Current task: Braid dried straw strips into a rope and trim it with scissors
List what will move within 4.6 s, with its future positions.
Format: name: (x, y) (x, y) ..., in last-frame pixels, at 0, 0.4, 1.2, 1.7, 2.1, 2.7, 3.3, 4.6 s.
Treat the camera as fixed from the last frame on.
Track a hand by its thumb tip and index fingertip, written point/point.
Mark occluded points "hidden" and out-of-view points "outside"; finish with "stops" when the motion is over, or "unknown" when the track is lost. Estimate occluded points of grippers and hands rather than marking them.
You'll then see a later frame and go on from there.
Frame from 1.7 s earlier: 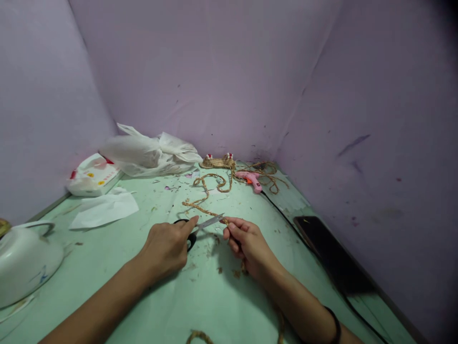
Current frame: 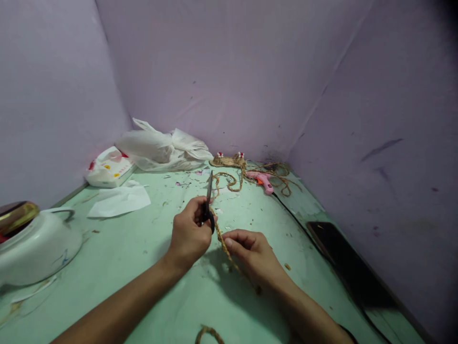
black-handled scissors: (208, 204) (207, 201) (215, 226) (213, 224) (211, 221) (214, 225) (210, 218) (213, 229)
braided straw rope: (218, 230) (219, 229) (233, 211) (235, 212) (236, 211) (233, 210) (235, 211) (230, 211)
left hand: (216, 217)/(209, 203) (219, 217)/(213, 205) (203, 240)/(212, 218) (196, 236)/(210, 216) (199, 234)/(211, 219) (201, 240)/(211, 218) (198, 233)/(210, 219) (194, 239)/(214, 218)
right hand: (222, 240)/(220, 245) (222, 244)/(219, 239) (237, 229)/(235, 218) (236, 227)/(235, 220) (239, 226)/(238, 218) (242, 220)/(235, 216) (245, 217)/(239, 216) (234, 233)/(227, 227)

